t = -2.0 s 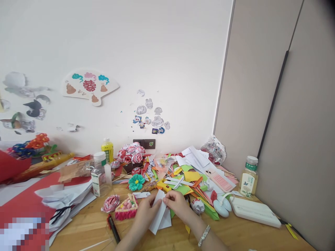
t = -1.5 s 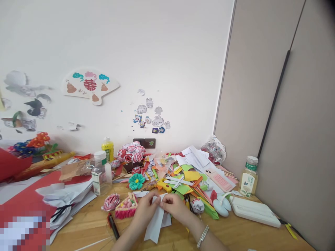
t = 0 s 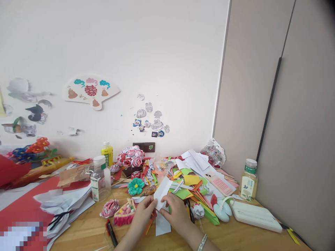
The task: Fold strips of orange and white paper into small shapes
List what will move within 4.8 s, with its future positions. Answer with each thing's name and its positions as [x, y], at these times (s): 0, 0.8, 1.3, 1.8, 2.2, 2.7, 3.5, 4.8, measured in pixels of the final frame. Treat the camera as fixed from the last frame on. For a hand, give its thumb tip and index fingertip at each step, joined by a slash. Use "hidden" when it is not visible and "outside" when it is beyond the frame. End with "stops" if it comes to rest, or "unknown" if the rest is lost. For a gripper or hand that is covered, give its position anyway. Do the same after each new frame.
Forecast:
left hand: [160, 198]/[157, 206] [162, 201]/[160, 209] [163, 205]/[162, 210] [160, 204]/[159, 211] [159, 205]/[160, 211] [161, 203]/[161, 209] [163, 201]/[161, 209] [165, 204]/[162, 214]
right hand: [161, 210]/[161, 204] [164, 204]/[165, 195] [165, 205]/[166, 196] [165, 206]/[164, 196] [165, 207]/[164, 197] [164, 204]/[164, 197] [163, 204]/[163, 199] [166, 201]/[166, 195]

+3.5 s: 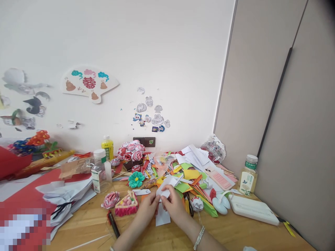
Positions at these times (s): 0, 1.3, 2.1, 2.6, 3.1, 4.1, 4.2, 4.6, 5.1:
white folded paper strip: [166, 187] [167, 189] [163, 190] [166, 186] [157, 209] [161, 203] [161, 204] [163, 210] [159, 207]
left hand: [162, 194]/[161, 202] [165, 197]/[162, 206] [154, 187]/[159, 202] [154, 188]/[160, 205] [159, 191]/[158, 198] [161, 193]/[162, 193] [161, 193]/[161, 192] [162, 195]/[159, 199] [159, 191]/[159, 196]
right hand: [163, 197]/[162, 192] [166, 194]/[165, 189] [174, 185]/[172, 203] [177, 181]/[171, 201] [159, 218]/[151, 209] [165, 194]/[162, 187] [166, 194]/[163, 187] [165, 194]/[163, 192] [163, 198]/[157, 194]

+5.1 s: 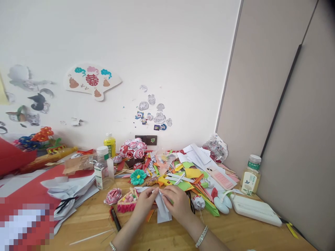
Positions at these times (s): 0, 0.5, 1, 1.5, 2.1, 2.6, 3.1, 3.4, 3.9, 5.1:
white folded paper strip: [161, 204] [163, 205] [163, 207] [161, 210] [158, 210] [160, 207] [160, 193] [162, 187] [164, 183] [164, 186]
left hand: [161, 188]/[161, 193] [162, 189]/[163, 194] [162, 190]/[164, 192] [162, 192]/[163, 197] [160, 189]/[160, 194] [161, 192]/[161, 191] [157, 188]/[156, 191] [157, 186]/[155, 189] [162, 189]/[163, 190] [165, 192]/[163, 187]
right hand: [165, 196]/[158, 191] [164, 193]/[163, 194] [164, 194]/[164, 196] [165, 193]/[165, 201] [165, 195]/[165, 201] [166, 192]/[165, 198] [166, 195]/[161, 193] [161, 201]/[155, 198] [165, 192]/[164, 194] [165, 193]/[168, 194]

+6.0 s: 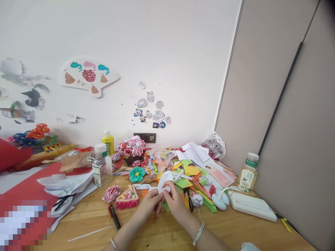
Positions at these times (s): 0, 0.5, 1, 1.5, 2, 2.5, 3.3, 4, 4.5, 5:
white folded paper strip: [164, 182] [165, 183] [164, 184] [164, 184] [162, 185] [162, 189] [162, 189] [160, 191] stops
left hand: [166, 191]/[162, 200] [165, 191]/[161, 200] [164, 190]/[160, 198] [163, 187]/[162, 194] [160, 187]/[159, 194] [158, 186]/[160, 189] [157, 185]/[159, 181] [157, 183]/[159, 188] [160, 186]/[159, 190] [160, 187]/[159, 189]
right hand: [165, 191]/[163, 189] [166, 189]/[166, 186] [166, 189]/[165, 184] [167, 190]/[166, 183] [165, 190]/[162, 183] [169, 182]/[167, 182] [169, 184]/[165, 181] [168, 186]/[163, 185] [167, 186]/[165, 192] [166, 188]/[165, 189]

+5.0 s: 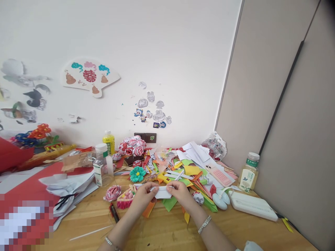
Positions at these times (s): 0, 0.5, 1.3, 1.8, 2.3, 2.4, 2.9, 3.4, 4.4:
white folded paper strip: [163, 192] [163, 193] [164, 198] [163, 196] [163, 196] [163, 196] [163, 196] [163, 196] [161, 204]
left hand: [161, 187]/[160, 189] [161, 187]/[158, 191] [163, 193]/[162, 198] [160, 191]/[160, 196] [159, 191]/[158, 199] [159, 191]/[158, 198] [159, 190]/[159, 197] [159, 190]/[158, 198] [164, 197]/[160, 205]
right hand: [167, 187]/[166, 189] [167, 187]/[166, 188] [164, 193]/[163, 197] [166, 190]/[165, 194] [168, 188]/[168, 193] [167, 188]/[168, 193] [167, 187]/[167, 192] [167, 189]/[167, 193] [166, 193]/[166, 198]

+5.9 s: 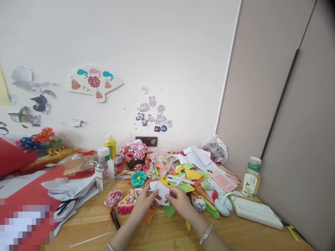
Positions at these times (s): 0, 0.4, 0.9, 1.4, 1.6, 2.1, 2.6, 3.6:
left hand: [160, 189]/[157, 189] [158, 189]/[155, 185] [160, 191]/[157, 188] [160, 190]/[160, 188] [160, 190]/[160, 189] [160, 191]/[163, 188] stops
right hand: [166, 196]/[167, 199] [169, 190]/[167, 192] [168, 192]/[166, 191] [170, 190]/[167, 186] stops

